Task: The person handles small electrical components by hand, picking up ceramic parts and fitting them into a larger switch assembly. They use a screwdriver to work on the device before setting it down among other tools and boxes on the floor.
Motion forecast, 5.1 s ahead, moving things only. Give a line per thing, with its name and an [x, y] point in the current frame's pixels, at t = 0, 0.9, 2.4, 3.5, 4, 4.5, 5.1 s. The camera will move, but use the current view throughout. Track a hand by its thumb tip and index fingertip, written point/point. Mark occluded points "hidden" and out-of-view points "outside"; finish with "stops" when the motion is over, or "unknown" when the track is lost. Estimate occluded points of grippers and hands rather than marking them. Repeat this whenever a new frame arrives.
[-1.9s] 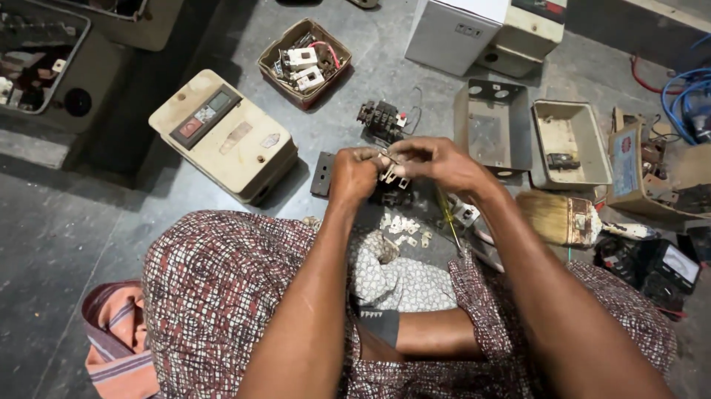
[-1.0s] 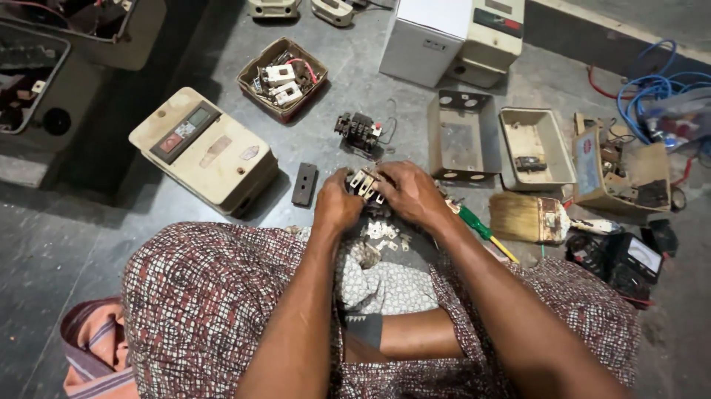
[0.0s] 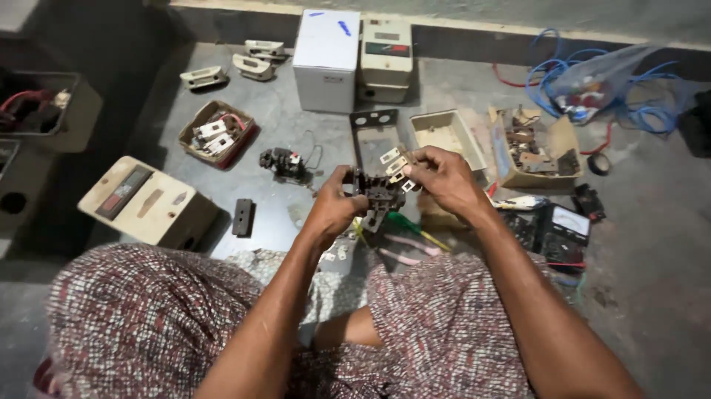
contact carrier with white ceramic prongs: [400, 168] [387, 163] [388, 176] [392, 173] [437, 135] [453, 133] [449, 134]
black switch assembly body: [378, 195] [380, 180] [374, 183] [378, 182] [423, 150] [442, 145] [442, 143]
left hand: [366, 202]/[361, 176] [381, 184]/[383, 153] [362, 172]/[377, 159] [375, 177]/[379, 159] [412, 146]/[416, 131] [430, 139]/[429, 124] [421, 138]/[426, 122]
right hand: [407, 171]/[409, 165] [401, 164]/[403, 156] [394, 184]/[398, 169] [400, 180]/[399, 164] [446, 138]/[449, 128] [458, 134]/[460, 124] [451, 135]/[451, 129]

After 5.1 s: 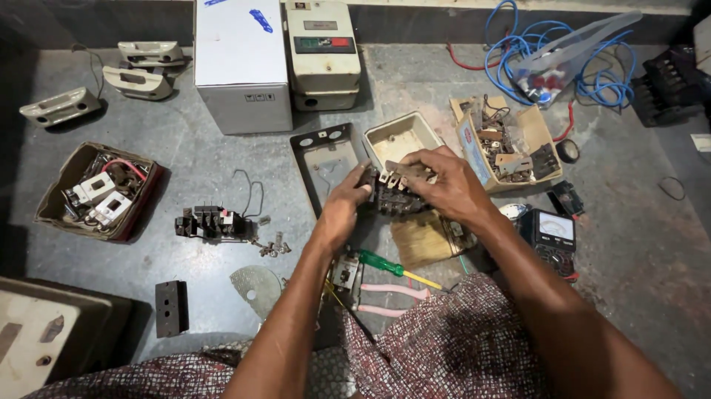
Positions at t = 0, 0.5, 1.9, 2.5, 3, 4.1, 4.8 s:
contact carrier with white ceramic prongs: [401, 175] [398, 179] [398, 181] [395, 183] [395, 184] [391, 186] [276, 253]
black switch assembly body: [396, 195] [393, 197] [400, 200] [398, 203] [398, 204] [393, 206] [283, 274]
left hand: [367, 186]/[370, 158] [368, 183]/[375, 158] [380, 182]/[376, 172] [380, 187]/[379, 175] [377, 190]/[379, 182] [374, 191]/[375, 178] [255, 260]/[262, 252]
right hand: [404, 178]/[402, 166] [404, 186]/[405, 169] [408, 190]/[409, 171] [404, 192]/[408, 178] [405, 193]/[403, 177] [400, 197]/[398, 180] [290, 260]/[285, 242]

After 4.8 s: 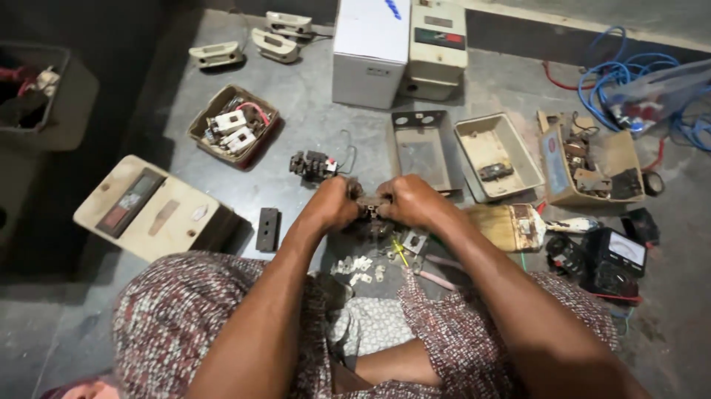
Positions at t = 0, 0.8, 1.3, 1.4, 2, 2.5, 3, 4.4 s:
contact carrier with white ceramic prongs: [371, 205] [362, 212] [397, 213] [414, 213] [428, 211] [417, 212] [378, 210] [381, 208]
black switch assembly body: [372, 224] [362, 231] [397, 237] [412, 237] [423, 236] [414, 233] [372, 231] [370, 232]
left hand: [353, 207]/[358, 203] [347, 216]/[351, 204] [386, 214]/[389, 211] [402, 216]/[406, 213] [405, 210]/[412, 208] [399, 209]/[404, 207] [359, 204]/[364, 199] [367, 201]/[378, 198]
right hand: [384, 212]/[380, 198] [372, 223]/[369, 208] [410, 221]/[406, 207] [426, 224]/[424, 209] [438, 222]/[436, 208] [430, 224]/[428, 214] [384, 218]/[385, 199] [390, 215]/[398, 223]

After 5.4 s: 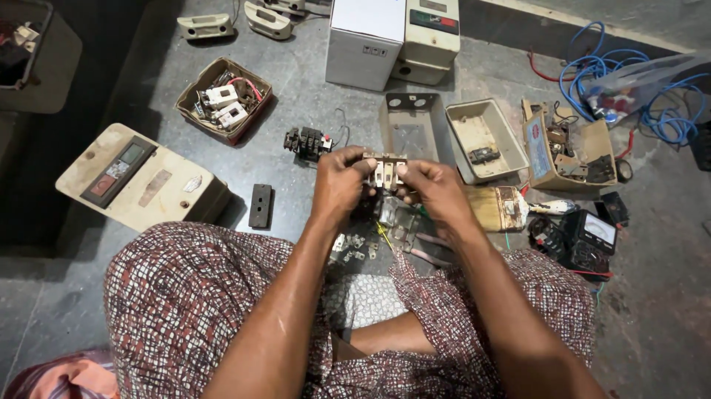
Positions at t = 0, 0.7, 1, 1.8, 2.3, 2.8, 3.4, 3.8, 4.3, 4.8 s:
right hand: [399, 169]/[395, 173] [404, 174]/[400, 180] [408, 177]/[407, 174] [405, 172]/[401, 175] [397, 169]/[396, 173] [395, 170]/[394, 174] [392, 169]/[392, 166] [388, 171]/[391, 167] [389, 175]/[416, 156] [396, 170]/[406, 167]

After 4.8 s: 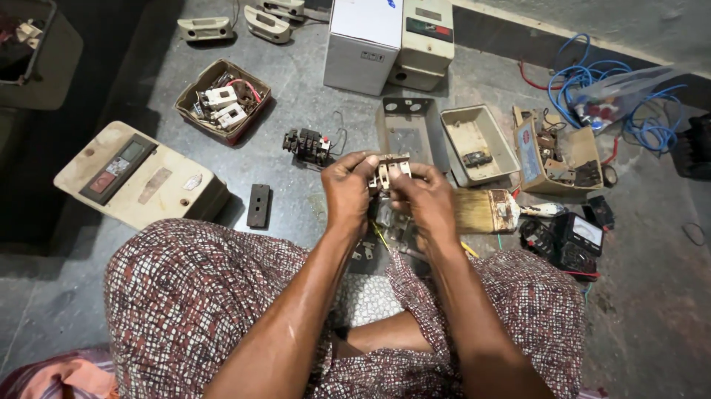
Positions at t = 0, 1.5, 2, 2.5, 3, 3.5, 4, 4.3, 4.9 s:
contact carrier with white ceramic prongs: [391, 171] [389, 181] [385, 179] [382, 182] stops
left hand: [374, 160]/[377, 153] [377, 163]/[383, 158] [378, 171]/[383, 172] [374, 174]/[380, 173] [376, 176]/[382, 175] [374, 177]/[383, 172] [374, 178]/[385, 175] stops
right hand: [395, 173]/[405, 169] [396, 177]/[397, 162] [396, 173]/[394, 165] [388, 175]/[388, 175] stops

